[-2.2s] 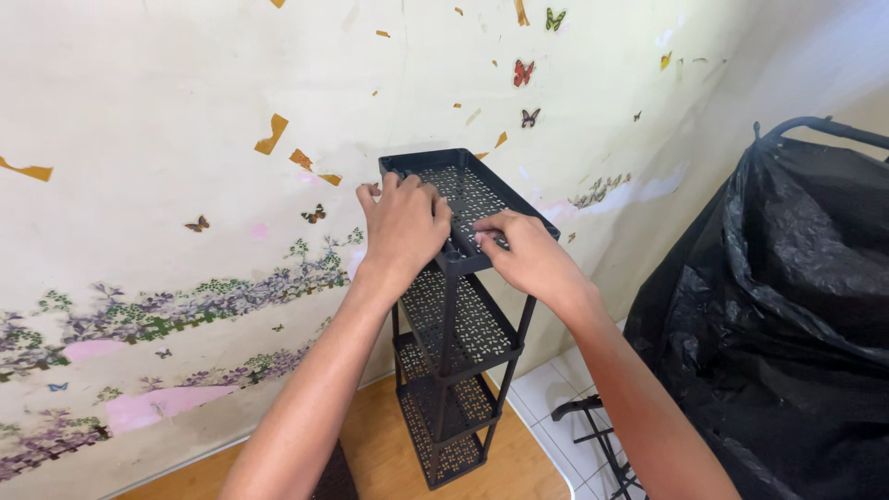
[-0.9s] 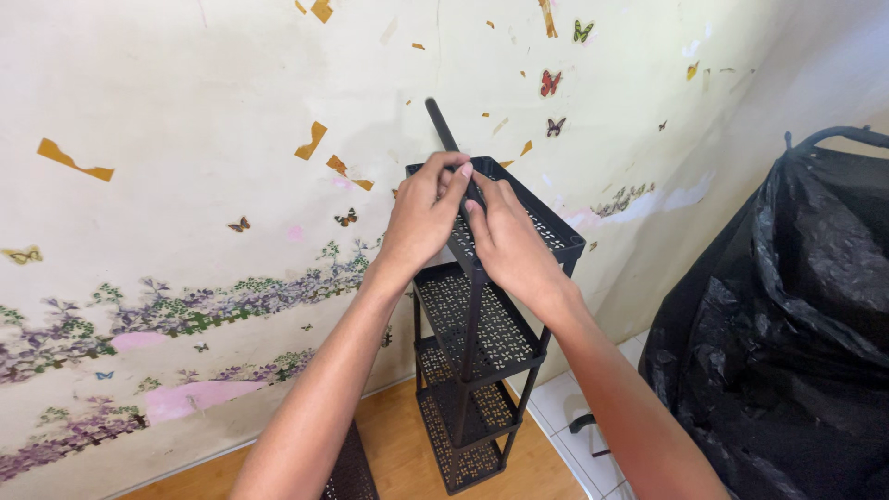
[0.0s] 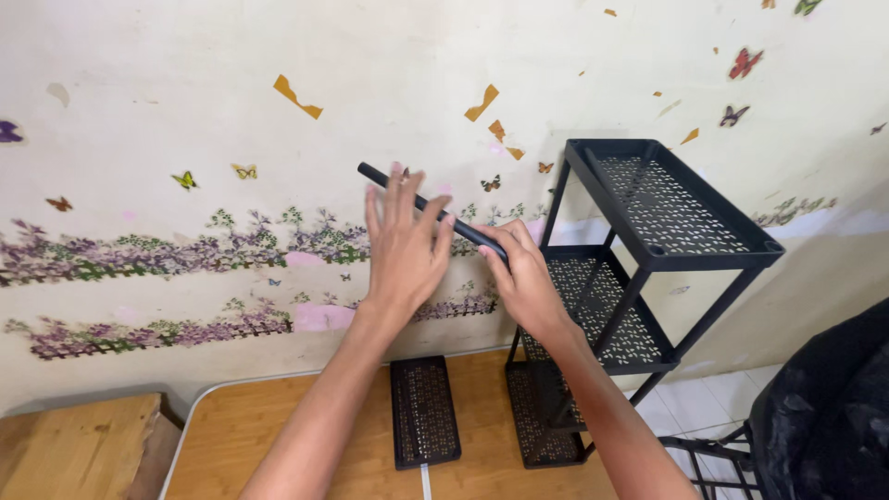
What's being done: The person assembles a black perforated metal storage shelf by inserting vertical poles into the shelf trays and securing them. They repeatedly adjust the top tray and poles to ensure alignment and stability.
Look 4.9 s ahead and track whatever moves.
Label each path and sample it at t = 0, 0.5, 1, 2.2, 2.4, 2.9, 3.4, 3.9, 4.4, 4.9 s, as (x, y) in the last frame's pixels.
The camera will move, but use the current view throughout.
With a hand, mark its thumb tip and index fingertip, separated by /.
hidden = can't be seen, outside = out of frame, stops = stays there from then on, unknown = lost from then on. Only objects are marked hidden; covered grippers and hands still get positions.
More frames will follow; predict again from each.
black pole: (432, 210) (409, 308) (433, 346) (432, 402) (427, 406) (422, 403) (414, 418) stops
left hand: (447, 217)/(442, 200) (416, 289)/(403, 302) (419, 351)/(424, 336) (427, 430)/(422, 415) (425, 432)/(419, 416) (423, 432)/(419, 414) (433, 373)/(439, 358) (465, 301)/(472, 283) (515, 193)/(523, 163) (603, 163)/(603, 142)
right hand: (482, 247)/(476, 224) (470, 317)/(475, 328) (474, 376)/(472, 370) (436, 434)/(440, 411) (433, 440)/(439, 418) (432, 435)/(434, 416) (461, 357)/(455, 349) (483, 300)/(482, 278) (527, 196)/(530, 160) (616, 164)/(613, 130)

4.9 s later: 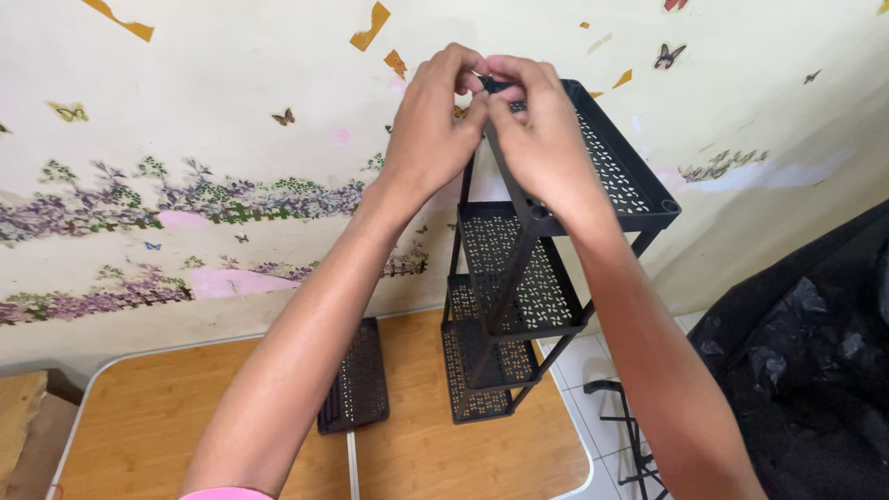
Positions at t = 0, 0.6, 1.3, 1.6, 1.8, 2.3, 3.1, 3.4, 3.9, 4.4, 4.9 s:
black pole: (512, 125) (529, 127) (515, 91) (508, 63) (497, 73) (449, 55) (275, 36) (266, 62) (261, 53) (253, 58) (262, 138)
left hand: (481, 102)/(480, 75) (495, 134)/(507, 120) (523, 130)/(549, 54) (538, 96)/(547, 80) (517, 92)/(516, 73) (324, 52)/outside (290, 38)/outside outside/(279, 46) (224, 17)/(279, 36) (235, 43)/(269, 27) (259, 111)/(276, 116)
right hand: (497, 102)/(495, 61) (523, 154)/(520, 143) (548, 140)/(548, 94) (559, 119)/(570, 98) (560, 120)/(567, 103) (513, 107)/(517, 95) (346, 116)/(358, 107) (325, 134)/(340, 116) (313, 134)/(325, 115) (296, 134)/(308, 114) (298, 204)/(304, 201)

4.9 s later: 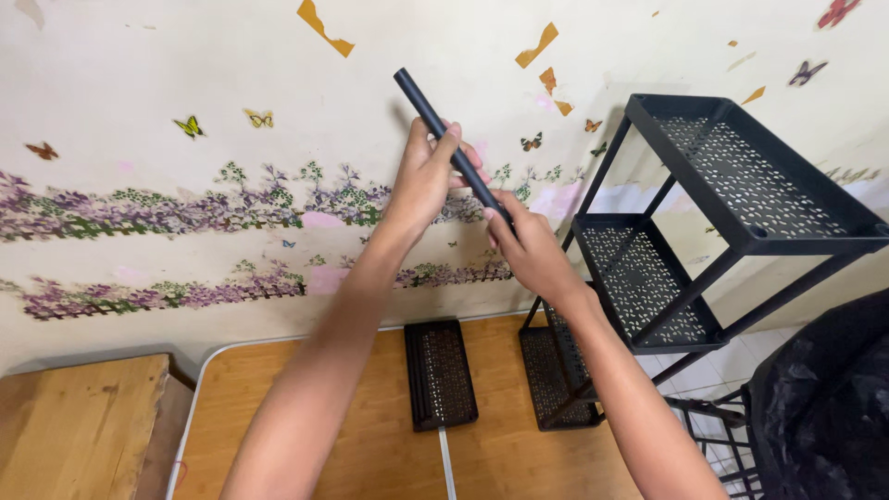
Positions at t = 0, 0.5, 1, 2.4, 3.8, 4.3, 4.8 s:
black pole: (453, 149) (439, 236) (439, 280) (446, 357) (438, 365) (441, 365) (447, 361)
left hand: (455, 124)/(459, 127) (454, 243)/(438, 225) (432, 274)/(442, 279) (441, 410)/(433, 385) (436, 417)/(429, 396) stops
right hand: (486, 213)/(481, 209) (475, 289)/(467, 295) (489, 328)/(478, 330) (462, 401)/(461, 381) (445, 403)/(440, 386) (446, 419)/(446, 381) (443, 416)/(448, 379)

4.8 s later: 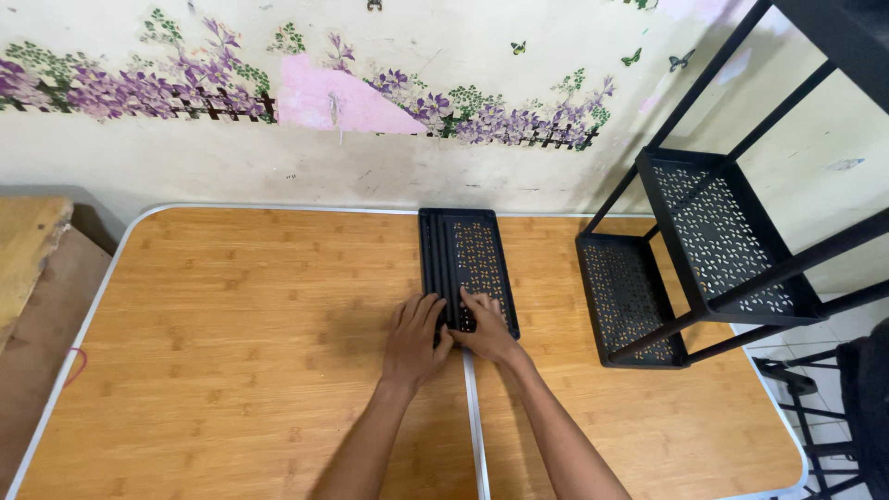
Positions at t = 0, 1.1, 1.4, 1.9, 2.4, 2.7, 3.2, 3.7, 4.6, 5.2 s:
black perforated tray: (467, 272) (470, 278) (471, 288) (486, 306) (490, 292) stops
black tiered shelf rack: (739, 197) (739, 197) (739, 197) (739, 197) (739, 197) (739, 197) (739, 197) (739, 197) (791, 150) (809, 149)
left hand: (445, 327)/(439, 300) (442, 328)/(437, 300) (451, 351)/(438, 319) (466, 377)/(450, 342) (483, 377)/(471, 325) (561, 318)/(564, 295) outside unknown
right hand: (450, 333)/(463, 287) (472, 345)/(478, 306) (505, 377)/(504, 340) (514, 399)/(519, 358) (522, 401)/(529, 359) (597, 341)/(613, 303) outside unknown

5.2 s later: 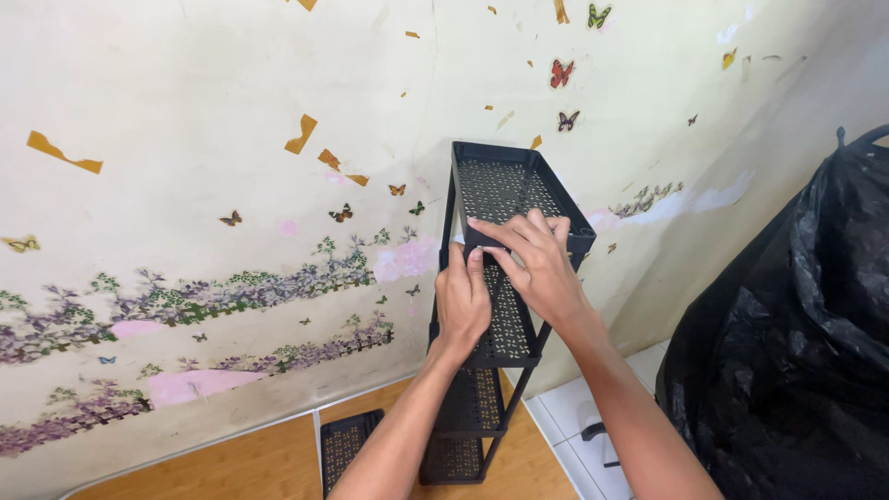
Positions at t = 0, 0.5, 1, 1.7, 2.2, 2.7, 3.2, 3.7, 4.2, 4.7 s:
left hand: (475, 248)/(473, 248) (485, 244)/(486, 255) (487, 242)/(493, 257) (483, 238)/(496, 264) (481, 245)/(496, 264) (491, 242)/(496, 253) (483, 237)/(486, 251) (471, 236)/(486, 264) (468, 234)/(479, 253) (456, 241)/(473, 262)
right hand: (488, 252)/(475, 222) (500, 249)/(491, 218) (503, 245)/(498, 214) (505, 240)/(498, 211) (507, 244)/(500, 213) (507, 244)/(503, 214) (500, 239)/(496, 209) (497, 242)/(495, 210) (488, 238)/(486, 207) (483, 244)/(483, 214)

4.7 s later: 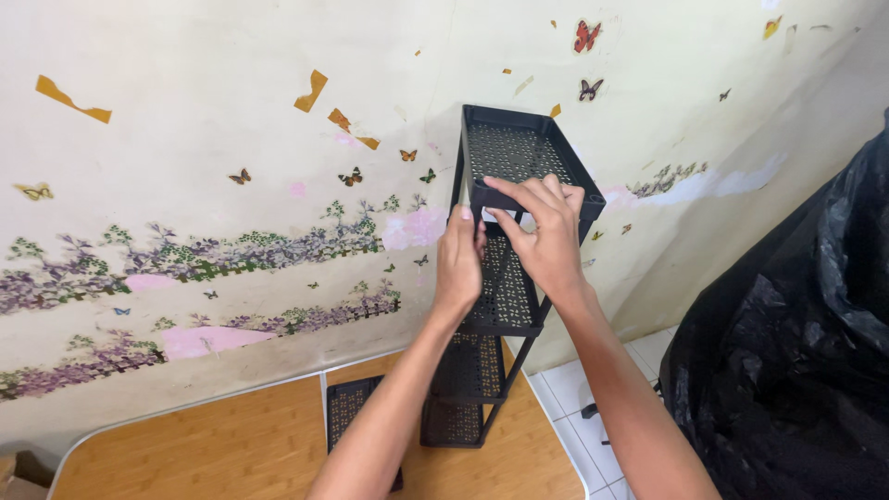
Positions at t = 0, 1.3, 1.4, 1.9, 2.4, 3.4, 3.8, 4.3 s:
black tiered shelf rack: (500, 285) (490, 289) (487, 287) (485, 289) (479, 290) (473, 296) (484, 291) (480, 289)
left hand: (462, 210)/(479, 234) (455, 226)/(462, 236) (450, 226)/(466, 243) (446, 230)/(457, 238) (441, 230)/(452, 243) (434, 237)/(435, 235) (449, 229)/(463, 235) (438, 237)/(455, 248)
right hand: (488, 215)/(489, 183) (469, 224)/(468, 192) (470, 228)/(467, 196) (463, 228)/(459, 197) (457, 230)/(452, 199) (444, 237)/(435, 207) (467, 230)/(459, 201) (459, 232)/(450, 201)

